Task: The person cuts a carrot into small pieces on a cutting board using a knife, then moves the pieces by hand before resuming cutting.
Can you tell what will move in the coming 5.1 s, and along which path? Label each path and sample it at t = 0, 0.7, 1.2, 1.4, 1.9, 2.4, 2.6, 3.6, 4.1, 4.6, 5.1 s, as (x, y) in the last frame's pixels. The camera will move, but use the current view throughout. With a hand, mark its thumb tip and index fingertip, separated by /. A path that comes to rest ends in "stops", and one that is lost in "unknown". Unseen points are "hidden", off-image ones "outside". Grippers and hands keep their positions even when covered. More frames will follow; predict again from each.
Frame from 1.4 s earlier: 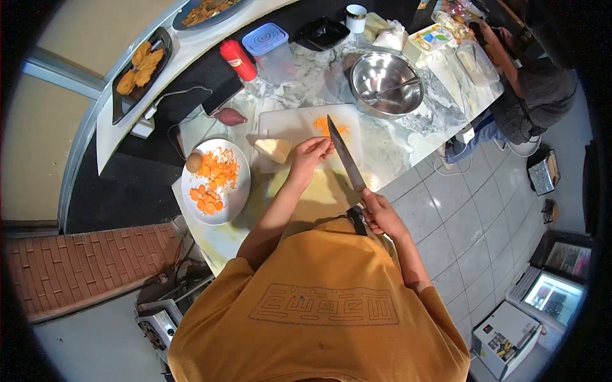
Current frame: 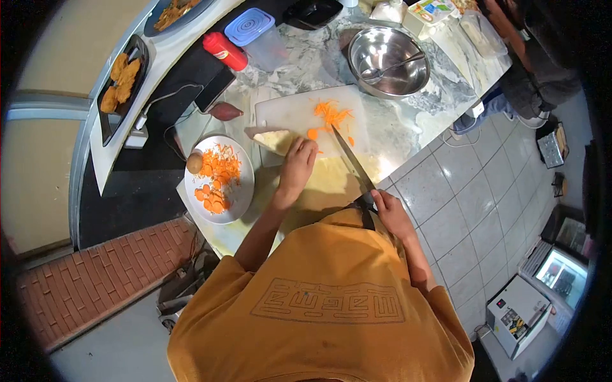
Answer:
thin carrot slice: (319, 153) (321, 147) (321, 143) (324, 143) (326, 142) (327, 141) (327, 142) (333, 142) (334, 142) hidden hidden
left hand: (314, 154)/(317, 145) (324, 137)/(323, 135) (324, 156)/(327, 142) (325, 156)/(327, 141) (326, 156)/(328, 140) (324, 155)/(327, 140) (324, 155)/(328, 140) (328, 157)/(332, 143) (329, 158)/(332, 143) (319, 152)/(316, 141) (330, 148)/(322, 130)

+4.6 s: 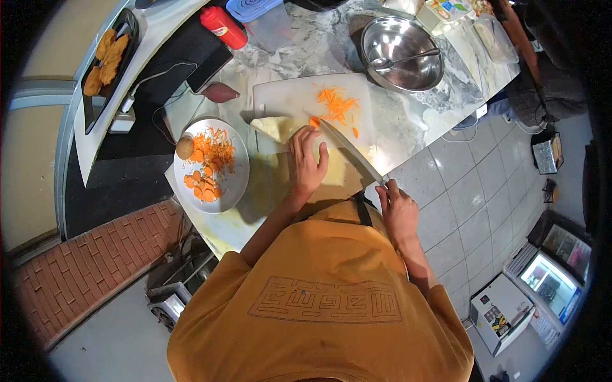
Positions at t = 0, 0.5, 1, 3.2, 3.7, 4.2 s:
left hand: (323, 143)/(321, 131) (335, 140)/(328, 120) (340, 147)/(337, 128) (337, 156)/(336, 137) (334, 154)/(327, 139) (331, 133)/(326, 127)
right hand: (379, 189)/(391, 192) (384, 190)/(392, 194) (378, 191)/(391, 193) (373, 189)/(379, 194) (373, 189)/(379, 192) (375, 183)/(377, 204)

